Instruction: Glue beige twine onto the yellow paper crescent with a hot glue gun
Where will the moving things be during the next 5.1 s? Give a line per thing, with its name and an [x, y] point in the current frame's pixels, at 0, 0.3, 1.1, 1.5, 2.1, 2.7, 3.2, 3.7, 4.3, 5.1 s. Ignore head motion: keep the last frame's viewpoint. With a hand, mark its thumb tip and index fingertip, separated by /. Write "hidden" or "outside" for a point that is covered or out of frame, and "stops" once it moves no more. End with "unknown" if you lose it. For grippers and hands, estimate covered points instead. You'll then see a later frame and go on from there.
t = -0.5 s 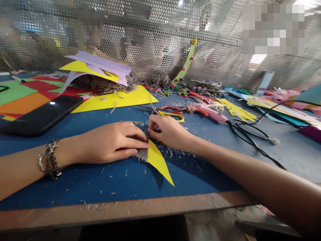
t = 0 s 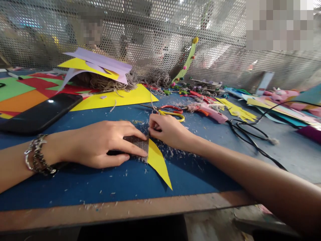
yellow paper crescent partly wrapped in twine: [135, 146] [136, 145] [135, 146] [135, 145] [140, 143] [130, 145] [129, 141] [143, 122] [132, 153] [125, 147]
beige twine strand: [149, 126] [149, 126] [150, 125] [150, 125] [149, 125] [149, 124] [149, 123] [155, 112] [150, 126] [151, 126]
left hand: [128, 154]/[147, 157] [124, 161]/[147, 160] [123, 164]/[147, 162] [119, 162]/[147, 161] [117, 159]/[147, 162] [133, 135]/[123, 135] [129, 146]/[128, 130] [134, 118]/[125, 123] [144, 171]/[136, 145] [146, 156]/[154, 140]
right hand: [153, 130]/[154, 130] [152, 130]/[154, 130] [152, 128]/[153, 129] [153, 128]/[153, 129] [152, 128]/[153, 129] [151, 129]/[152, 129] [151, 128]/[152, 130] [155, 117]/[159, 122] [147, 142]/[153, 143] [150, 142]/[156, 142]

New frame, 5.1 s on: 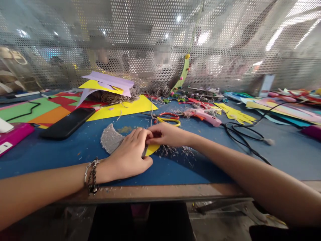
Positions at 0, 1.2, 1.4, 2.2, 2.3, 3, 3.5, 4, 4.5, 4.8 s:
yellow paper crescent partly wrapped in twine: [128, 147] [134, 148] [135, 151] [133, 150] [134, 150] [131, 149] stops
pink hot glue gun: [203, 116] [203, 116] [203, 116] [203, 116] [203, 115] [180, 109] [166, 124] [164, 124] stops
beige twine strand: [150, 131] [148, 126] stops
left hand: [145, 154]/[151, 141] [143, 155]/[154, 143] [142, 156]/[152, 145] [138, 159]/[146, 140] [136, 160]/[144, 139] [134, 160]/[142, 138] [135, 159]/[137, 150] [135, 157]/[138, 142] stops
right hand: [147, 143]/[153, 143] [150, 130]/[148, 133] [149, 128]/[144, 130] [201, 108]/[211, 113] [202, 120]/[212, 120] [185, 119]/[192, 113] [172, 133]/[174, 124] stops

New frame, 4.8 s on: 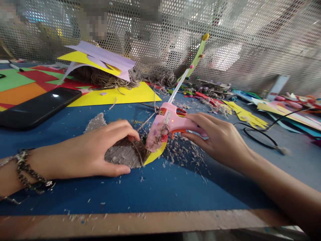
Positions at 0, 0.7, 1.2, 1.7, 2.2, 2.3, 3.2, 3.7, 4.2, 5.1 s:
pink hot glue gun: [171, 121] [175, 116] [178, 112] [206, 98] [212, 109] [212, 109] [214, 113] stops
beige twine strand: [146, 121] [146, 121] [146, 121] [146, 121] [146, 121] [146, 121] [151, 124] [152, 127] [147, 122] [148, 126]
left hand: [129, 164]/[138, 142] [129, 165]/[139, 143] [129, 166]/[138, 143] [128, 167]/[138, 138] [141, 165]/[143, 125] [143, 165]/[145, 125] [145, 162]/[156, 124] [142, 162]/[155, 123] [136, 164]/[159, 122] [141, 163]/[148, 128]
right hand: [184, 134]/[184, 124] [186, 126]/[187, 118] [188, 122]/[189, 114] [208, 108]/[217, 108] [208, 113]/[219, 116] [208, 114]/[221, 117] [162, 165]/[148, 140] [157, 158]/[156, 144] [143, 139]/[138, 135] [153, 137]/[152, 138]

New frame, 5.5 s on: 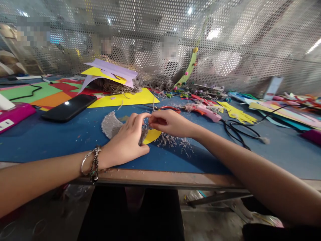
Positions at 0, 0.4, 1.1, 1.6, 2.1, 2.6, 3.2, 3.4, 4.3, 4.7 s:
left hand: [143, 143]/[150, 118] [141, 143]/[152, 121] [142, 143]/[153, 123] [141, 142]/[151, 124] [127, 156]/[146, 145] [125, 163]/[144, 148] [122, 157]/[143, 147] [122, 155]/[144, 146] [121, 151]/[145, 145] [123, 152]/[145, 145]
right hand: [151, 125]/[151, 127] [153, 130]/[155, 131] [149, 127]/[152, 128] [150, 127]/[149, 128] [149, 128]/[152, 129] [149, 127]/[152, 128] [149, 127]/[153, 128] [149, 127]/[153, 128] [153, 120]/[149, 123] [148, 135]/[145, 137]

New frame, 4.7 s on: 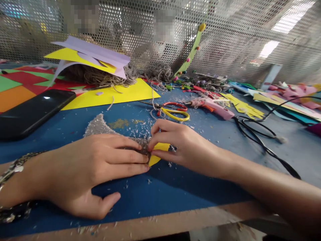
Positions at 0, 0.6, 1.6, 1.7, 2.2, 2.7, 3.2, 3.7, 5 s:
yellow paper crescent partly wrapped in twine: [128, 148] [127, 148] [127, 147] [126, 147] [125, 148] [126, 148] [125, 149] [126, 149] [127, 156]
beige twine strand: [151, 139] [154, 130] [156, 127] [153, 129] [148, 132] [155, 126] [150, 130] [152, 127] [157, 124]
left hand: [118, 186]/[152, 170] [118, 185]/[151, 169] [120, 182]/[148, 171] [120, 181]/[149, 170] [121, 181]/[148, 172] [117, 182]/[148, 172] [117, 181]/[149, 172] [116, 183]/[148, 173] [126, 153]/[135, 149]
right hand: [153, 152]/[149, 153] [158, 129]/[159, 133] [160, 128]/[161, 130] [153, 130]/[154, 133] [145, 137]/[147, 140] [154, 121]/[154, 125] [150, 135]/[149, 138] [151, 127]/[152, 130] [170, 117]/[173, 120]

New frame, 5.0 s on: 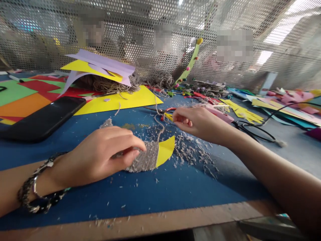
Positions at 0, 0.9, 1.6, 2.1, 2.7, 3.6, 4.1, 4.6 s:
yellow paper crescent partly wrapped in twine: [138, 157] [142, 156] [142, 147] [141, 152] stops
left hand: [137, 154]/[145, 151] [151, 151]/[159, 130] [149, 152]/[151, 142] [150, 160]/[152, 155] [145, 162]/[157, 144] [141, 163]/[155, 145] [147, 162]/[158, 143] [146, 162]/[157, 149]
right hand: [174, 122]/[177, 125] [170, 152]/[167, 146] [165, 146]/[169, 148] [160, 161]/[167, 162] [156, 165]/[165, 168] [157, 165]/[164, 165] [159, 163]/[166, 163] [158, 166]/[165, 166]

